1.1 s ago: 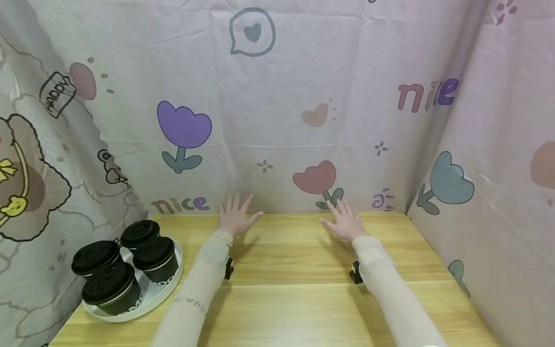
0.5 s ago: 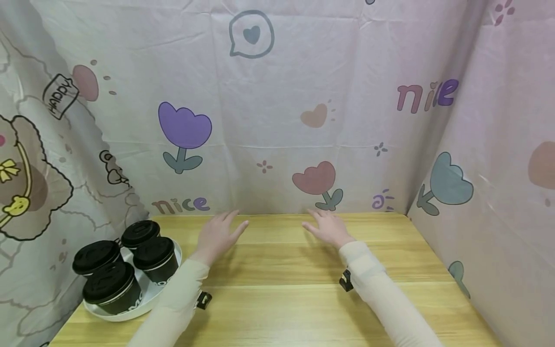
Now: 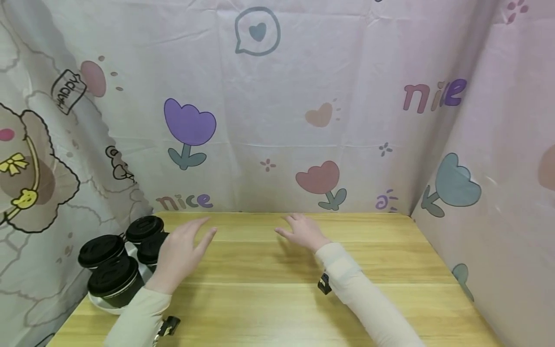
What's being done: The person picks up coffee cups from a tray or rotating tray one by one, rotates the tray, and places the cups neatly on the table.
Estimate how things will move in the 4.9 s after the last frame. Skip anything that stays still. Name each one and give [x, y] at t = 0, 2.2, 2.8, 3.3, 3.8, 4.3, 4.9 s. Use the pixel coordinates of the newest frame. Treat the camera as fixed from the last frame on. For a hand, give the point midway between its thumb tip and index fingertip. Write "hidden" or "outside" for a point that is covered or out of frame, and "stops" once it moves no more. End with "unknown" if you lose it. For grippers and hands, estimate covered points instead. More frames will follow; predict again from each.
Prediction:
round white rotating tray: [132, 278] [139, 275] [139, 275] [148, 269] [161, 257] [183, 246] [218, 239]
black lidded coffee cup: [152, 251] [160, 255] [161, 254] [169, 248] [182, 237] [202, 229] [239, 225]
black lidded coffee cup: [145, 231] [145, 232] [145, 232] [153, 225] [168, 214] [189, 205] [227, 200]
black lidded coffee cup: [102, 254] [103, 254] [102, 254] [111, 247] [128, 235] [151, 222] [193, 211]
black lidded coffee cup: [117, 282] [118, 283] [118, 283] [128, 275] [144, 262] [165, 250] [204, 241]
right hand: [273, 224] [180, 251] [175, 254] [181, 249] [197, 238] [216, 231] [251, 229]

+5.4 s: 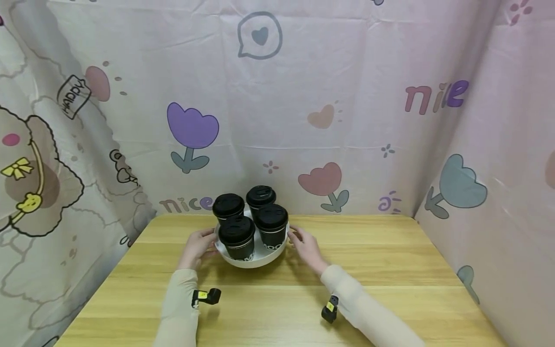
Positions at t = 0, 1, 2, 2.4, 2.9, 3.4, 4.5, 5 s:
round white rotating tray: [251, 238] [296, 252] [301, 266] stops
black lidded coffee cup: [272, 226] [318, 244] [323, 262] stops
black lidded coffee cup: [261, 200] [311, 213] [317, 229] stops
black lidded coffee cup: [229, 209] [275, 218] [282, 230] stops
black lidded coffee cup: [238, 238] [282, 251] [286, 265] stops
left hand: [209, 235] [256, 242] [264, 253] [263, 252] [259, 252] [257, 244] [262, 243] [262, 244]
right hand: [283, 231] [329, 252] [335, 271] [335, 272] [341, 264] [342, 235] [313, 256] [311, 261]

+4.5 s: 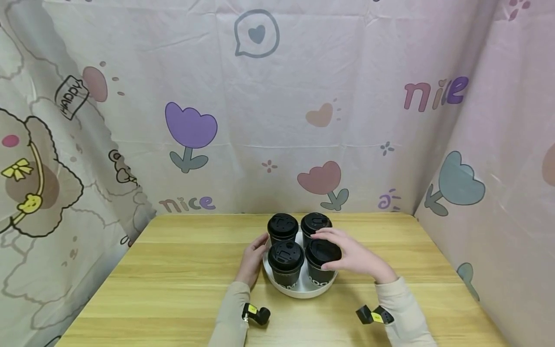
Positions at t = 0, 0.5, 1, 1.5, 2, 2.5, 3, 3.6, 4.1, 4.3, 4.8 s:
black lidded coffee cup: [323, 261] [321, 262] [322, 260] [340, 250] [366, 238] [385, 233] [400, 239] stops
right hand: [312, 254] [310, 259] [312, 257] [330, 246] [359, 233] [381, 225] [394, 229] [396, 230] [395, 230] [395, 230] [396, 214]

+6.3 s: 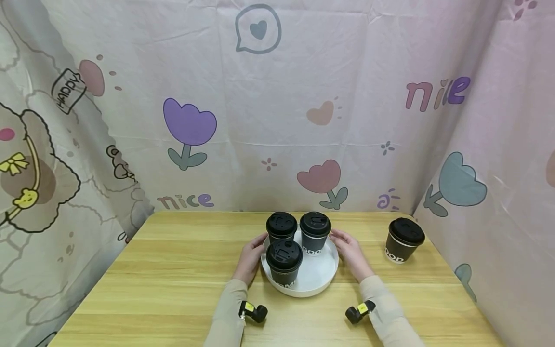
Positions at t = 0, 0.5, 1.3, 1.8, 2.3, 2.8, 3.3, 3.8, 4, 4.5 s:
black lidded coffee cup: [315, 232] [315, 232] [315, 232] [315, 232] [315, 232] [315, 232] [317, 235] [320, 239] [321, 243] [321, 251]
black lidded coffee cup: [281, 227] [281, 227] [281, 227] [281, 227] [281, 227] [281, 227] [283, 226] [291, 224] [294, 225] [302, 223]
black lidded coffee cup: [284, 262] [284, 262] [284, 262] [284, 262] [284, 262] [284, 262] [282, 261] [274, 252] [273, 247] [274, 238]
left hand: [260, 242] [260, 243] [247, 216] [272, 214] [323, 260] [340, 301] [334, 307] [314, 307] [303, 305] [284, 298]

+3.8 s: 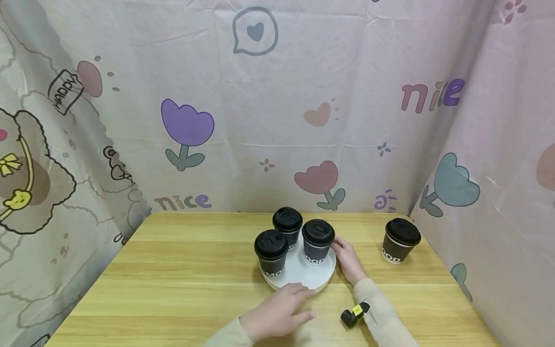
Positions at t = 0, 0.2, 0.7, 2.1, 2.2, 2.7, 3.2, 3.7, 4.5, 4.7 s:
black lidded coffee cup: [317, 240] [318, 244] [318, 251] [312, 258] stops
black lidded coffee cup: [288, 225] [292, 225] [300, 224] [309, 225] stops
black lidded coffee cup: [271, 253] [270, 247] [271, 239] [276, 230] stops
left hand: [311, 308] [300, 306] [281, 299] [265, 272] [261, 262] [241, 225] [249, 238] [254, 246] unknown
right hand: [324, 241] [325, 242] [324, 242] [322, 241] [322, 240] [322, 241] [322, 240] [323, 240] [336, 217] [322, 224]

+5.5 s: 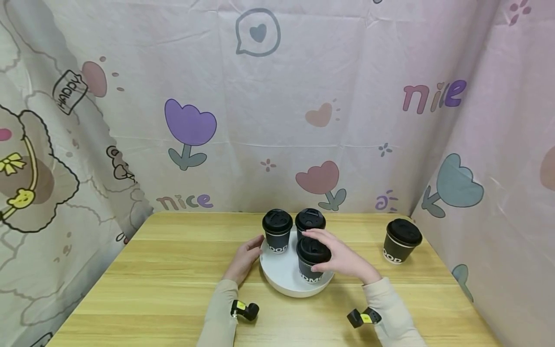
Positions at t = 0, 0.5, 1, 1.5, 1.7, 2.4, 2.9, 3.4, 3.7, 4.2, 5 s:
black lidded coffee cup: [313, 258] [315, 258] [327, 250] [340, 243] [349, 239] [366, 238] stops
right hand: [302, 253] [304, 252] [317, 242] [333, 234] [343, 229] [360, 226] [360, 228] [359, 230] [360, 230] [359, 226] [334, 219]

